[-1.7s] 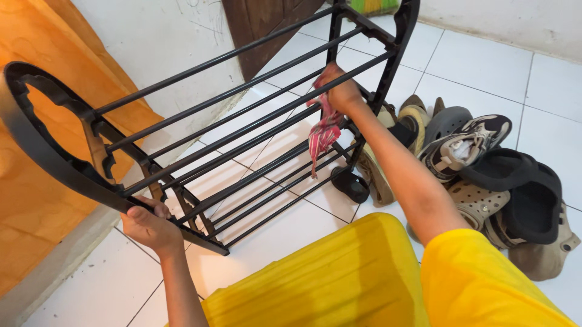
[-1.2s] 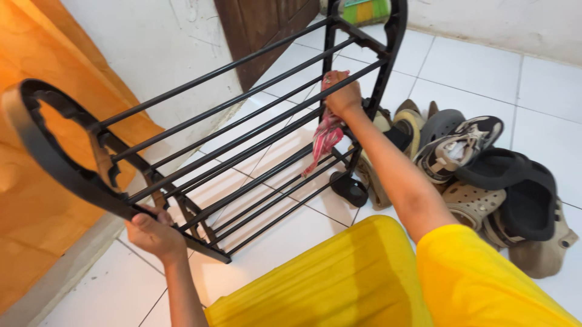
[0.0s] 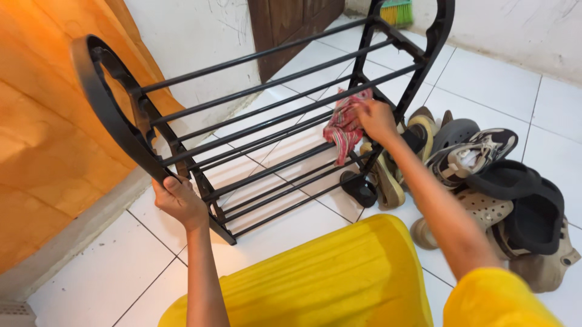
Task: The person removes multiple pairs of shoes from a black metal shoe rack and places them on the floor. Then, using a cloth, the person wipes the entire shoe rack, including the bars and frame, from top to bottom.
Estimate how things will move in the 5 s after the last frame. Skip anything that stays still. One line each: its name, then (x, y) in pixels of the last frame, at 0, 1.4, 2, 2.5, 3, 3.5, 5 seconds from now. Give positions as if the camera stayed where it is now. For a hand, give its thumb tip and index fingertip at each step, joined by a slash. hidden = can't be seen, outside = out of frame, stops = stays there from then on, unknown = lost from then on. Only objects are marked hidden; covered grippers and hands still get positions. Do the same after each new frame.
black metal shoe rack: (264, 132) (261, 132) (257, 129) (273, 125) (276, 123) (287, 119) (267, 119)
red striped cloth: (346, 123) (380, 61) (283, 86) (272, 65) (356, 50) (224, 93) (355, 48)
left hand: (165, 180)/(177, 173) (172, 179)/(183, 171) (166, 176)/(181, 173) (178, 173)/(188, 169) (180, 170)/(190, 168) (180, 169)/(190, 167) (167, 172)/(183, 177)
right hand: (360, 106)/(363, 109) outside/(377, 0) (204, 83)/(207, 79) (271, 60)/(262, 59) (313, 46)/(314, 39) (164, 99)/(158, 97) (355, 42)/(360, 34)

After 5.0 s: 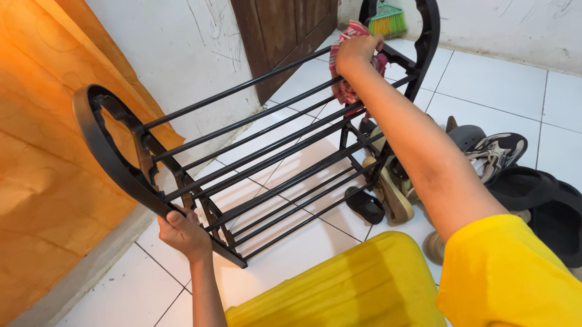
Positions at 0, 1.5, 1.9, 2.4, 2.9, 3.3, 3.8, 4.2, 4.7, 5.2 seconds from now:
black metal shoe rack: (268, 150) (272, 162) (269, 163) (272, 164) (276, 155) (280, 156) (268, 158) (268, 164) (225, 171) (229, 178)
red striped cloth: (353, 68) hidden (390, 100) (398, 113) (403, 101) (404, 113) (334, 117) (367, 114) (456, 126) (388, 101)
left hand: (169, 213)/(186, 214) (180, 218)/(192, 211) (178, 220)/(189, 210) (183, 218)/(193, 208) (195, 212)/(201, 207) (188, 208)/(196, 201) (173, 211)/(186, 206) (169, 221)/(182, 216) (74, 239)/(104, 234) (267, 144)/(258, 130)

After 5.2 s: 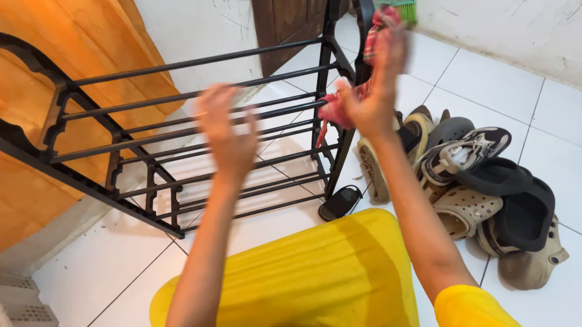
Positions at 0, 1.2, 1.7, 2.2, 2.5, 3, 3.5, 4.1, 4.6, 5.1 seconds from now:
black metal shoe rack: (205, 136) (212, 139) (205, 133) (202, 130) (205, 131) (205, 136) (201, 134) (194, 138) (208, 139) (225, 119)
red striped cloth: (359, 77) (350, 53) (333, 30) (310, 114) (366, 62) (373, 108) (357, 61) (359, 67) (392, 137) (349, 152)
left hand: (244, 110)/(234, 94) (349, 92)/(345, 57) (354, 82)/(338, 59) (356, 82)/(341, 60) (361, 79)/(344, 57) (361, 73)/(352, 69) (353, 76)/(340, 68) (356, 81)/(346, 68) (354, 87)/(347, 69) (345, 37)/(336, 37)
right hand: (347, 79)/(395, 39) (360, 54)/(348, 30) outside (345, 76)/(336, 80) (378, 36)/(372, 44) (336, 24)/(340, 20) (323, 44)/(335, 26) (328, 63)/(334, 40) (419, 98)/(418, 86) (336, 107)/(344, 89)

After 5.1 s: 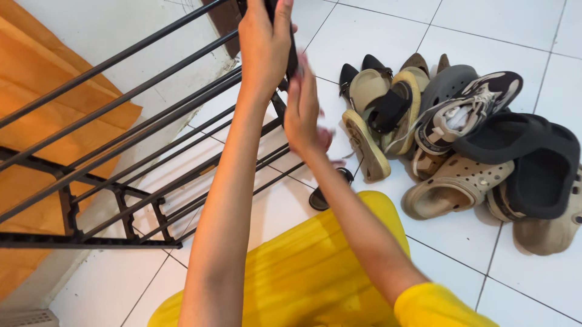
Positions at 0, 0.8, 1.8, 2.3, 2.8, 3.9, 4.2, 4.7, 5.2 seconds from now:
black metal shoe rack: (159, 132) (136, 140) (201, 152) (203, 148) (196, 145) (179, 144) (177, 132) (183, 135) (178, 136)
red striped cloth: (320, 136) (324, 97) (288, 135) (311, 153) (332, 160) (306, 135) (303, 130) (304, 122) (302, 144)
left hand: outside (311, 19)/outside (393, 47)/(381, 40) (330, 58)/(280, 34) (84, 227)/(74, 223) (139, 255)/(168, 245) (144, 252)/(169, 243) (149, 249)/(173, 241) (149, 251)/(172, 242)
right hand: (296, 87)/(302, 62) (321, 43)/(311, 40) (306, 91)/(303, 91) (339, 123)/(330, 125) (331, 117)/(326, 117) (305, 80)/(319, 79) (295, 81)/(309, 82) (300, 68)/(309, 69) (298, 93)/(299, 77)

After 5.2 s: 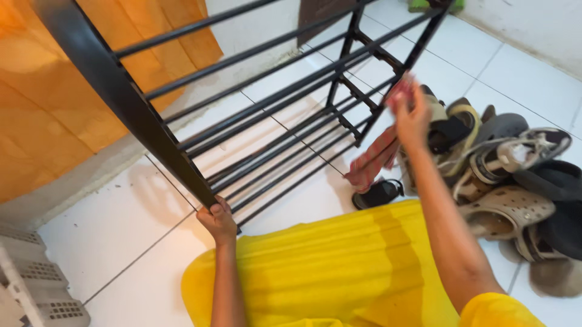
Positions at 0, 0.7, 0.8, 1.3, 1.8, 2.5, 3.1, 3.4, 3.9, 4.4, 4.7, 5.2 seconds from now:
black metal shoe rack: (268, 104) (258, 108) (257, 102) (265, 107) (272, 115) (263, 117) (266, 118) (267, 114) (265, 109) (264, 109) (258, 108) (256, 107)
red striped cloth: (382, 145) (368, 120) (371, 113) (373, 134) (383, 169) (353, 149) (360, 141) (358, 145) (358, 140) (359, 140) (361, 148) (339, 181)
left hand: (215, 209)/(226, 207) (213, 206)/(223, 207) (212, 205)/(222, 207) (214, 208)/(222, 208) (213, 209)/(221, 206) (217, 198)/(217, 200) (215, 197)/(219, 203) (219, 199)/(220, 203) (221, 197)/(220, 199) (220, 197)/(220, 199) (216, 194)/(215, 200) (212, 197)/(214, 208)
right hand: (397, 96)/(402, 81) (360, 79)/(367, 72) (360, 82)/(367, 74) (370, 94)/(379, 88) (418, 145)/(414, 148) (356, 90)/(357, 75) (364, 115)/(371, 98) (360, 102)/(361, 96) (348, 86)/(346, 82) (350, 91)/(336, 86) (378, 133)/(370, 127) (339, 184)/(348, 167)

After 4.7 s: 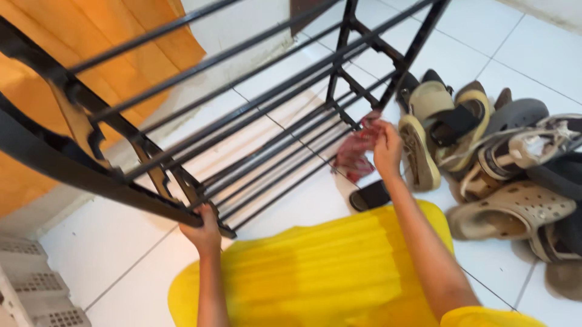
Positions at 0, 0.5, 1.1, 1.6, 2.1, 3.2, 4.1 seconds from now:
red striped cloth: (358, 150) (339, 182) (348, 70) (382, 106) (394, 111) (363, 108) (332, 70)
right hand: (377, 133)/(368, 127) (339, 185)/(348, 167) (341, 86)/(344, 68) (373, 94)/(376, 80) (371, 118)/(374, 105) (368, 91)/(371, 76) (325, 95)/(325, 76)

